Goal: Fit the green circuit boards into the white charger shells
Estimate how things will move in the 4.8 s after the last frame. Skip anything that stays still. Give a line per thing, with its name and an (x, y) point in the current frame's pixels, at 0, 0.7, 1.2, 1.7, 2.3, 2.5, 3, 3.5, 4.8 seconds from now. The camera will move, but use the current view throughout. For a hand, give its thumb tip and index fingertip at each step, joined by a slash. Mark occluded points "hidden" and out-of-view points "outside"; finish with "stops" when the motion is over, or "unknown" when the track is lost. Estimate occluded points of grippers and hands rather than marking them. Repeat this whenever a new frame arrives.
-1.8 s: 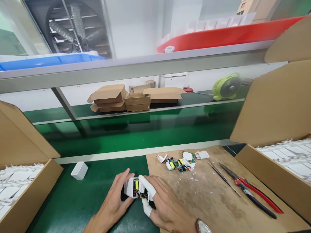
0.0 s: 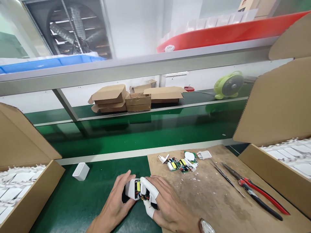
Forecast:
white charger shell: (129, 209) (132, 203) (127, 185) (124, 180) (125, 184) (136, 190) (139, 188) stops
left hand: (134, 193)/(131, 171) (139, 199)/(134, 173) (135, 195)/(133, 172) (134, 187)/(136, 168) (117, 178)/(120, 164) (127, 191)/(132, 174) (132, 187)/(132, 175) (132, 185)/(133, 178) (137, 196)/(137, 176)
right hand: (154, 202)/(142, 182) (141, 209)/(139, 179) (145, 196)/(135, 186) (151, 197)/(138, 189) (148, 191)/(135, 187) (147, 194)/(136, 191) (145, 193)/(136, 185) (144, 194)/(135, 186) (144, 196)/(144, 175)

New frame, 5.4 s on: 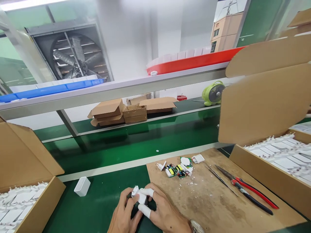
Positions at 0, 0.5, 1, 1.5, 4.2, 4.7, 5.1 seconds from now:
white charger shell: (140, 199) (140, 198) (125, 181) (146, 171) (143, 169) stops
white charger shell: (82, 186) (82, 186) (82, 186) (82, 186) hidden hidden (141, 190)
green circuit board with plug cap: hidden hidden hidden (216, 129) (216, 129) (179, 136) (162, 179)
left hand: (137, 206)/(139, 196) (139, 204)/(140, 195) (126, 183)/(122, 176) (145, 178)/(145, 167) unknown
right hand: (143, 206)/(139, 198) (144, 205)/(142, 202) (146, 213)/(140, 205) (142, 214)/(142, 207) (175, 150)/(173, 143) (173, 136)/(176, 135) (161, 173)/(159, 175)

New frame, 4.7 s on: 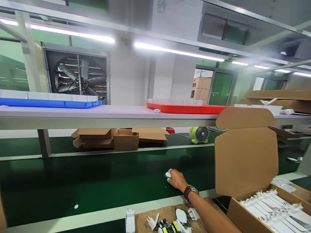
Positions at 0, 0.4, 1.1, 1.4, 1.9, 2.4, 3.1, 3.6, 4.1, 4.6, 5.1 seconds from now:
green circuit board with plug cap: (169, 175) outside outside outside outside outside outside outside outside outside outside
right hand: (162, 174)/(165, 172) outside outside outside outside outside outside outside outside outside outside

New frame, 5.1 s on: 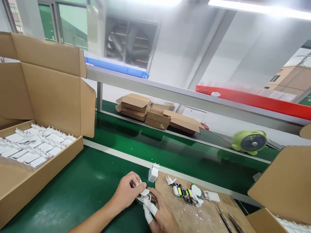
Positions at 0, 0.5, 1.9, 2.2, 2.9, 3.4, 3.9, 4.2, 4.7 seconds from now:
white charger shell: (142, 197) (141, 194) (142, 194) (142, 195) (150, 198) (145, 192) (144, 192) (145, 193) (146, 173)
left hand: (145, 184)/(137, 189) (135, 170)/(138, 178) (136, 178)/(136, 185) (137, 177)/(136, 185) (151, 205)/(149, 181) (141, 199)/(150, 180) (139, 198)/(146, 189) (140, 199)/(146, 192) (147, 176)/(145, 170)
right hand: (152, 207)/(142, 193) (152, 197)/(146, 188) (147, 204)/(140, 192) (146, 203)/(140, 190) unknown

